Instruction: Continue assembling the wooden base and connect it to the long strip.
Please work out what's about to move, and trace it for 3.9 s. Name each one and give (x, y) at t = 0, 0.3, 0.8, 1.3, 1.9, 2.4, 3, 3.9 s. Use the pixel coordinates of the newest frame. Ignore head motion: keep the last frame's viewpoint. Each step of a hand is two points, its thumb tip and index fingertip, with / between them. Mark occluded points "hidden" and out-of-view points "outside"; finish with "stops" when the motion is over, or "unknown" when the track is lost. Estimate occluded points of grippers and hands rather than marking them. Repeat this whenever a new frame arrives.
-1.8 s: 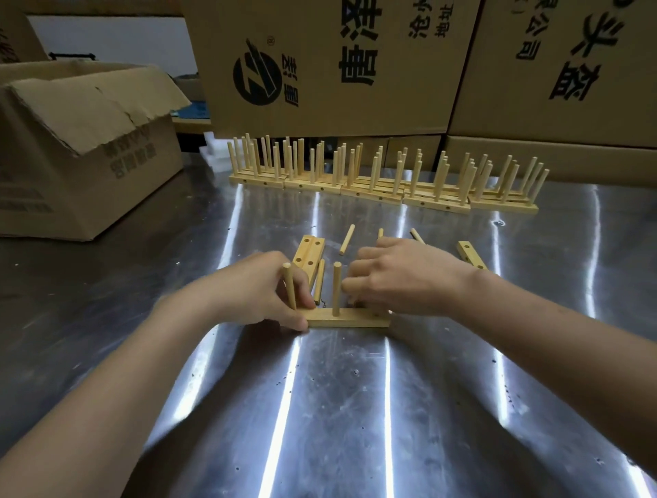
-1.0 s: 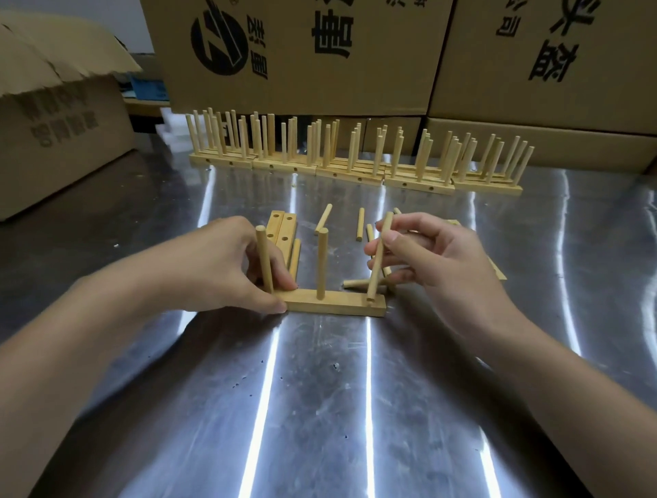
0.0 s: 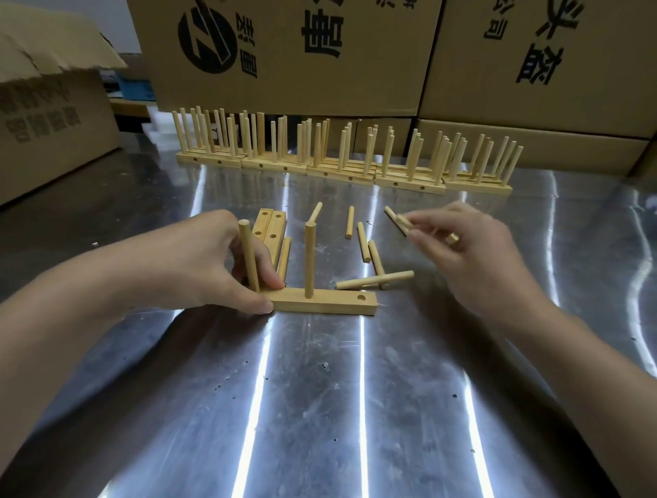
wooden base with upright pegs: (313, 301) (312, 302) (315, 303) (318, 302) (318, 301) (324, 295) (331, 289) (323, 292)
wooden dowel: (426, 230) (401, 261) (423, 270) stops
wooden dowel: (375, 279) (375, 279) (374, 260) (378, 263) (387, 278) (368, 267) (366, 253) hidden
right hand: (414, 232)/(402, 216) (408, 250)/(397, 237) (370, 265)/(368, 261) (378, 267)/(370, 262) (375, 271)/(377, 281) (349, 283)/(374, 293) (339, 274)/(333, 205) (328, 233)/(369, 240)

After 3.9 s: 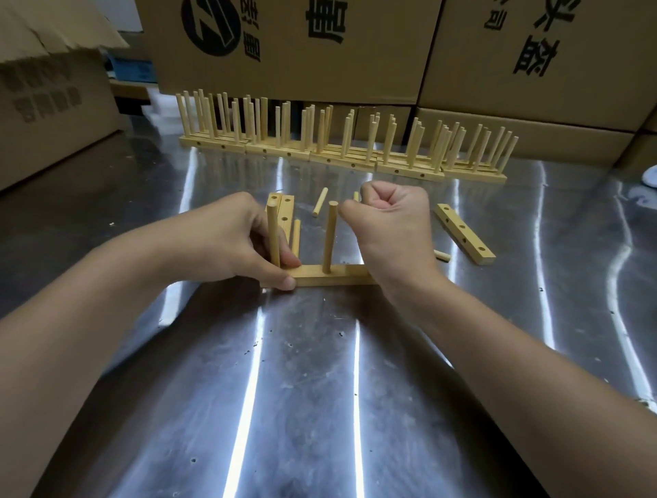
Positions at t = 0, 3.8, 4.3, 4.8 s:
wooden base with upright pegs: (326, 275) (298, 294) stops

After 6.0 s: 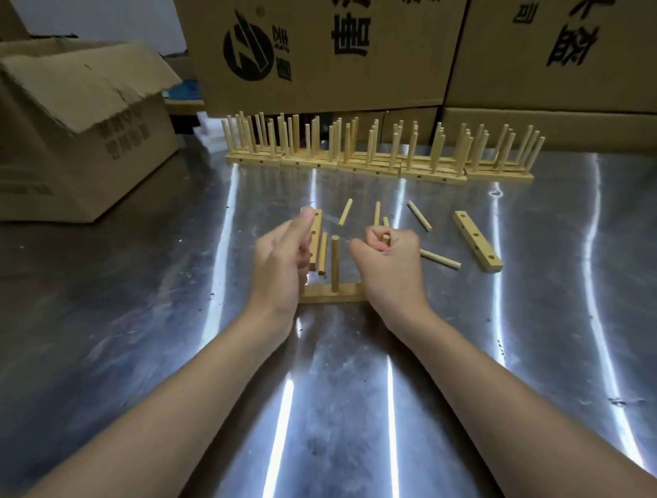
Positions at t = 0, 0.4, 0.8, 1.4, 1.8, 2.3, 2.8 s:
wooden base with upright pegs: (335, 293) (340, 293) (345, 292) (343, 288) (337, 288) (358, 280) (502, 197)
wooden dowel: (386, 239) (386, 241) (384, 243) (384, 248) (383, 251) (406, 233) (552, 159)
left hand: (314, 211)/(303, 253) (325, 236)/(288, 265) (330, 227)/(295, 267) (297, 237)/(291, 261) (291, 226)/(294, 259) (308, 177)/(329, 231) (261, 177)/(287, 191)
right hand: (357, 250)/(385, 254) (340, 230)/(390, 258) (337, 232)/(382, 268) (369, 230)/(385, 254) (365, 246)/(381, 266) (396, 240)/(407, 255) (542, 168)/(546, 181)

